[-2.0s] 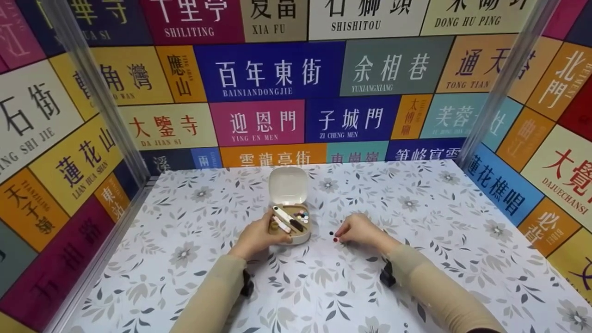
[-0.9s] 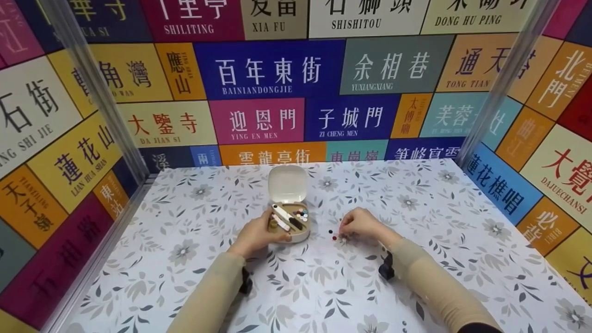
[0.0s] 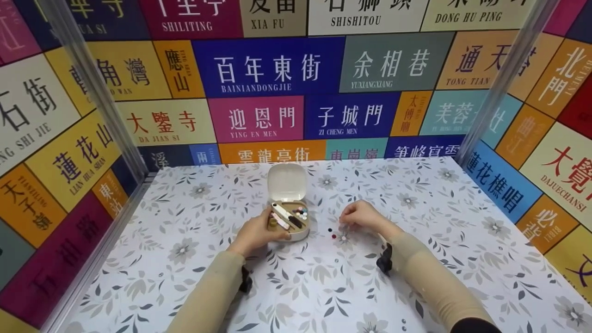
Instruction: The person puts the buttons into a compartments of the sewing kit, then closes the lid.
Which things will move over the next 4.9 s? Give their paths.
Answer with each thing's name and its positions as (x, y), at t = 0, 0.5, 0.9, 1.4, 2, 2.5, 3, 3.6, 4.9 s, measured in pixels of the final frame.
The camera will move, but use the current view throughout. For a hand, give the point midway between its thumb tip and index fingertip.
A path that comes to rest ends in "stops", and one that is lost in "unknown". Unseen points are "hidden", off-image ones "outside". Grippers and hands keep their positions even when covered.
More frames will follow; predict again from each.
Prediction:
pale pink button: (341, 225) (341, 219) (341, 217) (338, 216) (334, 212) (332, 210) (329, 208) (320, 207) (307, 204)
right hand: (347, 217) (347, 212) (346, 210) (342, 207) (339, 204) (336, 202) (334, 200) (328, 198) (314, 197)

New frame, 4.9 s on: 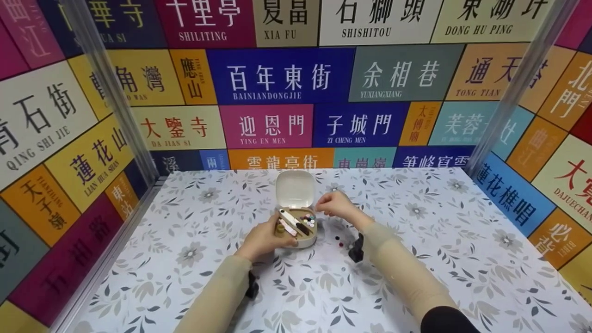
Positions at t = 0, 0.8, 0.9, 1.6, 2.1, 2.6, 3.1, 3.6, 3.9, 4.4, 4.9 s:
pale pink button: (314, 212) (307, 213) (306, 214) (303, 214) (302, 215) (302, 216) (302, 217) hidden hidden hidden hidden
right hand: (322, 204) (313, 207) (312, 207) (309, 208) (309, 209) (309, 209) (310, 209) (318, 207) (332, 209) (347, 221) (348, 232)

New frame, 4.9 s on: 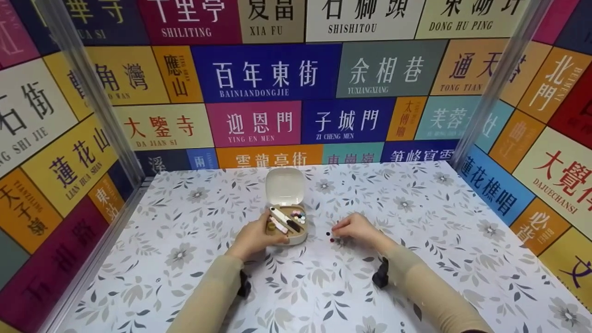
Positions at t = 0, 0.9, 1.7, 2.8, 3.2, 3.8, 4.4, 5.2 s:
red button: (331, 240) (331, 240) (332, 241) (334, 237) (335, 235) (335, 233) (335, 228) (333, 221)
right hand: (338, 227) (338, 235) (338, 236) (340, 231) (340, 229) (341, 227) (342, 222) (338, 215)

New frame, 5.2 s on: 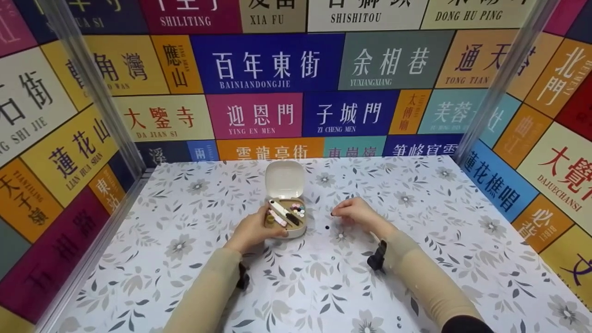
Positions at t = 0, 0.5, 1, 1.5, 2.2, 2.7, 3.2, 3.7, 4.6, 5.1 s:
red button: (332, 215) (331, 211) (327, 207) (324, 207) (321, 205) (316, 203) (311, 202) (309, 201) (304, 199) (300, 198)
right hand: (338, 209) (337, 205) (334, 202) (330, 201) (327, 200) (322, 198) (318, 197) (315, 197) (310, 195) (306, 194)

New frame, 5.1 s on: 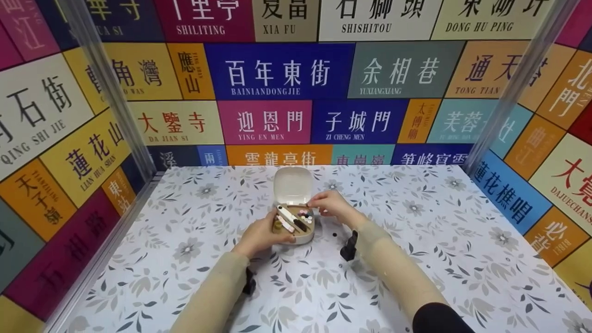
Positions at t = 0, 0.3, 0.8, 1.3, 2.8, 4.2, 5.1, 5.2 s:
red button: (308, 204) (306, 204) (304, 204) (302, 205) (298, 210) stops
right hand: (313, 200) (313, 200) (310, 200) (308, 201) (304, 205) (303, 205) (331, 207) (335, 209)

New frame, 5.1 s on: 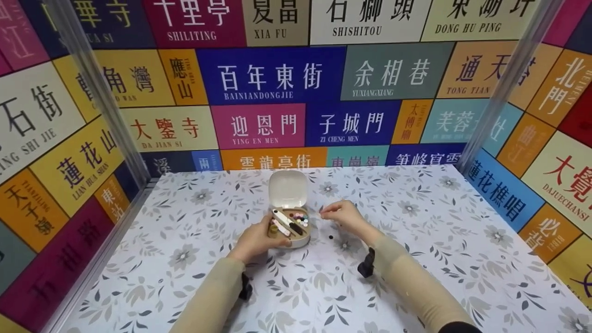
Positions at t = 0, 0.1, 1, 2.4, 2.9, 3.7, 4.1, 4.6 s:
black button: (331, 237) (331, 237) (331, 237) (330, 236) (333, 238) (336, 235) (336, 230) (337, 226)
right hand: (327, 210) (330, 211) (338, 227) (336, 233) (339, 233) (342, 229) (341, 225) (343, 220)

